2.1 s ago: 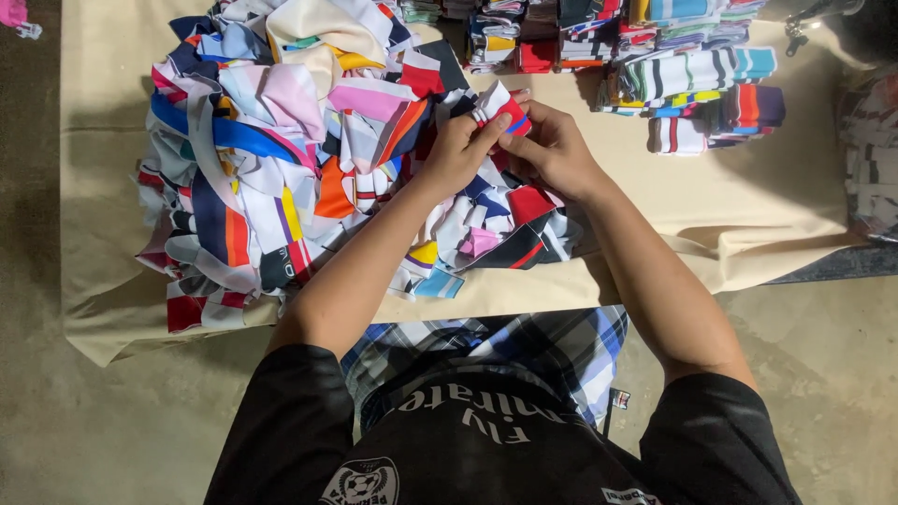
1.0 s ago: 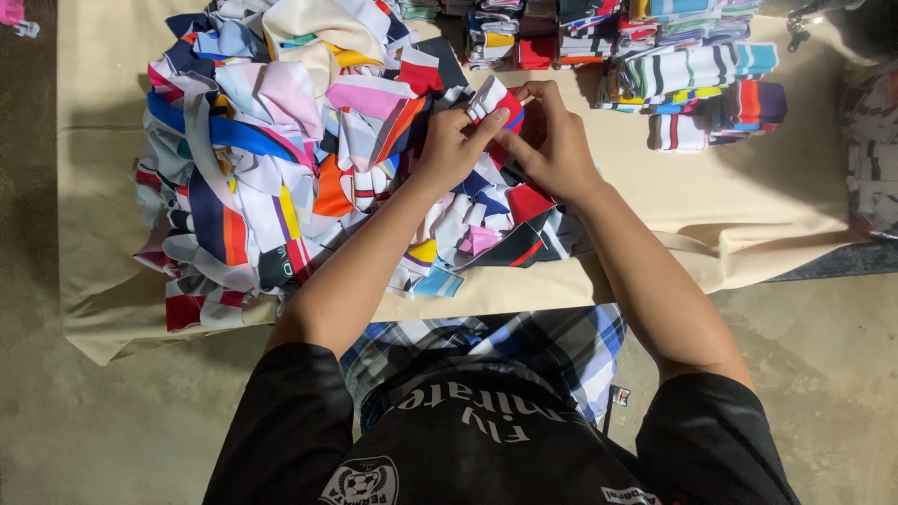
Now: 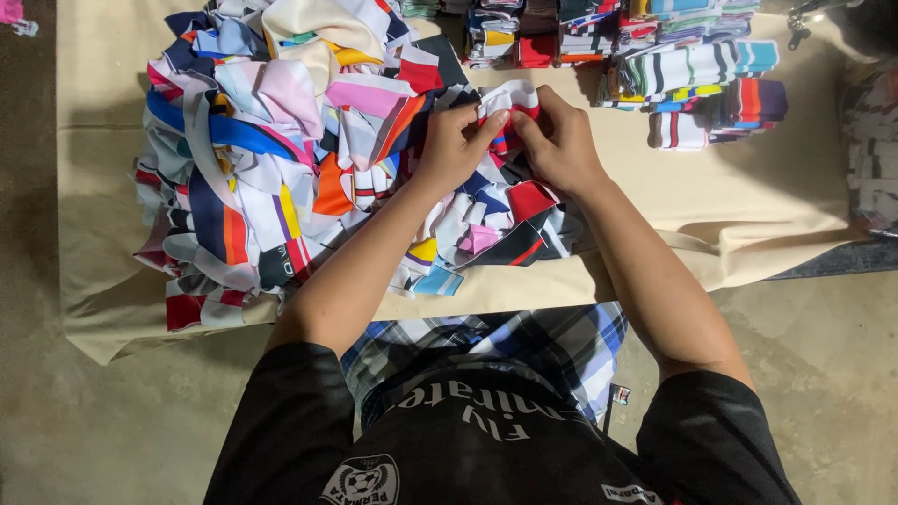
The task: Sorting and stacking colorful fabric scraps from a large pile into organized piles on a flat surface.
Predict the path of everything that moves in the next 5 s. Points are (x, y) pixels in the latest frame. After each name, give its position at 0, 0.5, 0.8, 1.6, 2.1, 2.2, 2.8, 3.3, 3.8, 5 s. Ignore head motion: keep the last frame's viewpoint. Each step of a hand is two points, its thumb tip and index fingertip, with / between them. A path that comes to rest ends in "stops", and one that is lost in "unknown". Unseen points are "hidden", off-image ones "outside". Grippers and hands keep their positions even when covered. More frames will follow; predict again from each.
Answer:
red and white fabric strip with blue stripe: (508, 107) (508, 108) (508, 108) (514, 105) (503, 100) (504, 97) (523, 80) (528, 90) (523, 101) (494, 116)
left hand: (505, 118)/(494, 135) (507, 118)/(487, 137) (507, 117)/(492, 133) (504, 114)/(496, 121) (499, 115)/(503, 126) (499, 114)/(498, 133) (470, 87)/(482, 88) (486, 101)/(487, 117) (489, 120)/(476, 110) (498, 113)/(493, 136)
right hand: (520, 119)/(521, 121) (517, 114)/(516, 115) (516, 115)/(517, 115) (531, 96)/(526, 101) (495, 135)/(523, 120) (500, 128)/(519, 119) (586, 64)/(573, 76) (591, 72)/(579, 77) (568, 112)/(569, 72) (506, 134)/(503, 120)

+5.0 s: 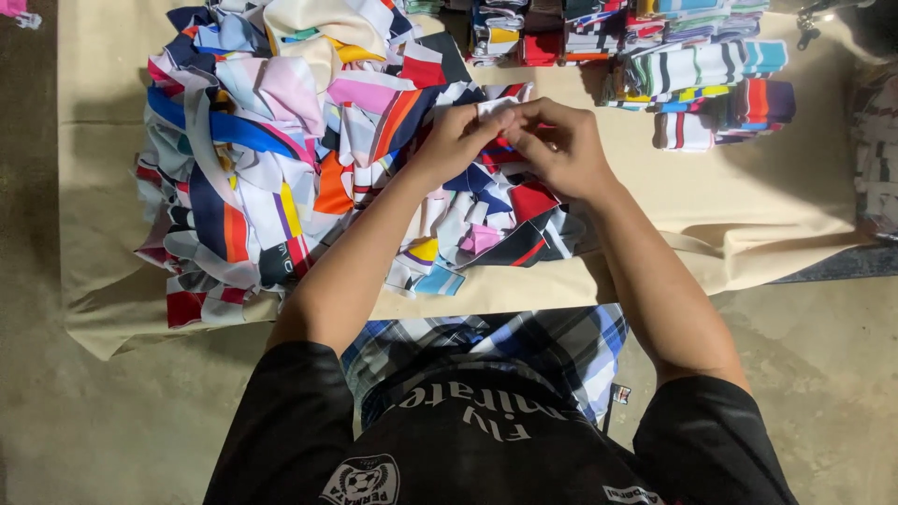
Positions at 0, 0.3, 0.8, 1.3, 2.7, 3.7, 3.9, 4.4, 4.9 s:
red and white fabric strip with blue stripe: (500, 115) (512, 128) (508, 132) (511, 122) (522, 120) (492, 119) (489, 119) (491, 127) (490, 131)
left hand: (504, 113)/(499, 136) (503, 144)/(508, 125) (494, 132)/(508, 130) (498, 123)/(510, 119) (502, 132)/(498, 123) (489, 106)/(484, 99) (487, 106)/(480, 101) (494, 103)/(484, 106) (492, 96)/(482, 126)
right hand: (512, 133)/(509, 119) (540, 142)/(518, 109) (518, 142)/(526, 136) (527, 130)/(530, 118) (533, 136)/(533, 108) (524, 115)/(517, 119) (511, 130)/(508, 121) (505, 135)/(508, 132) (496, 129)/(498, 132)

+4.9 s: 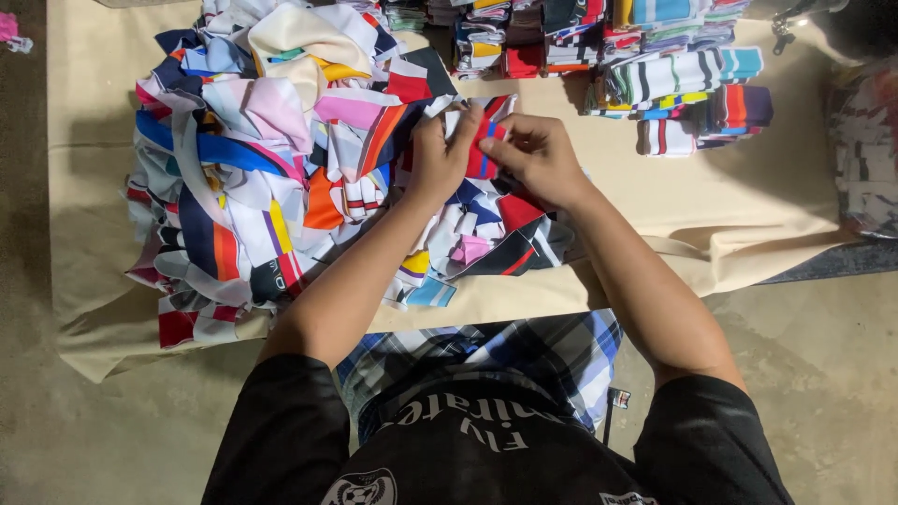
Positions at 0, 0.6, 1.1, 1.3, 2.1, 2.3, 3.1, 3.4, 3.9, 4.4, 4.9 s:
red and white fabric strip with blue stripe: (480, 140) (498, 122) (491, 119) (497, 118) (486, 113) (490, 121) (495, 134) (498, 139) (494, 126) (495, 124) (557, 119)
left hand: (480, 107)/(472, 136) (492, 123)/(490, 118) (486, 131)/(485, 107) (490, 130)/(489, 112) (487, 127)/(484, 114) (488, 123)/(488, 105) (480, 137)/(487, 115) (471, 113)/(487, 118) (484, 120)/(485, 118) (489, 111)/(481, 138) (541, 122)/(518, 141)
right hand: (485, 138)/(488, 141) (512, 106)/(501, 112) (512, 126)/(500, 107) (516, 115)/(512, 99) (504, 127)/(492, 122) (507, 126)/(499, 116) (513, 128)/(494, 128) (523, 132)/(491, 136) (495, 131)/(494, 132) (502, 119)/(500, 127) (569, 119)/(581, 133)

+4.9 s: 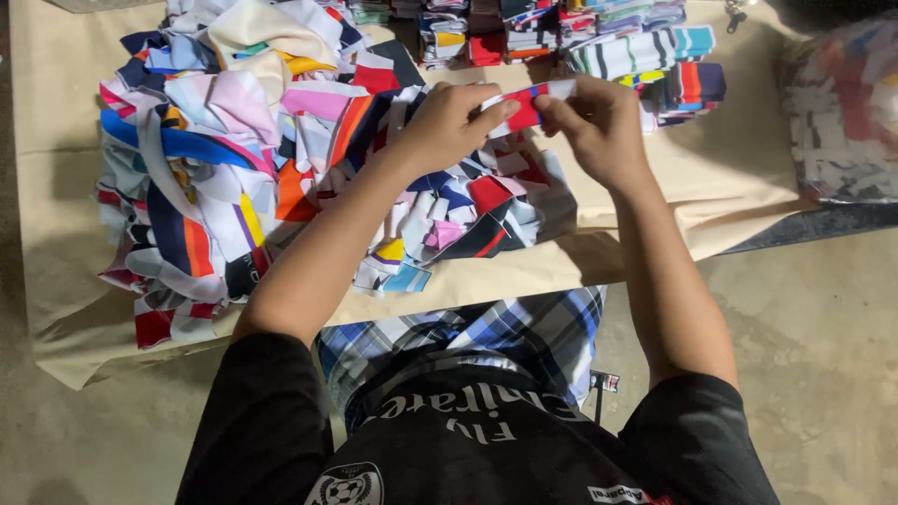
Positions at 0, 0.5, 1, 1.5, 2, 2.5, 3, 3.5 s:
red and white fabric strip with blue stripe: (528, 105) (629, 118) (552, 77) (545, 81) (526, 83) (521, 86) (533, 77) (530, 68)
left hand: (512, 109)/(491, 129) (530, 152)/(521, 151) (514, 136)/(507, 112) (512, 105)/(496, 70) (513, 91)/(516, 81) (508, 91)/(506, 85) (491, 109)/(483, 102) (511, 101)/(528, 86)
right hand: (540, 104)/(553, 118) (643, 112)/(639, 121) (565, 69)/(571, 87) (556, 72)/(549, 79) (540, 76)/(541, 101) (535, 82)/(541, 106) (545, 70)/(547, 98) (535, 70)/(540, 91)

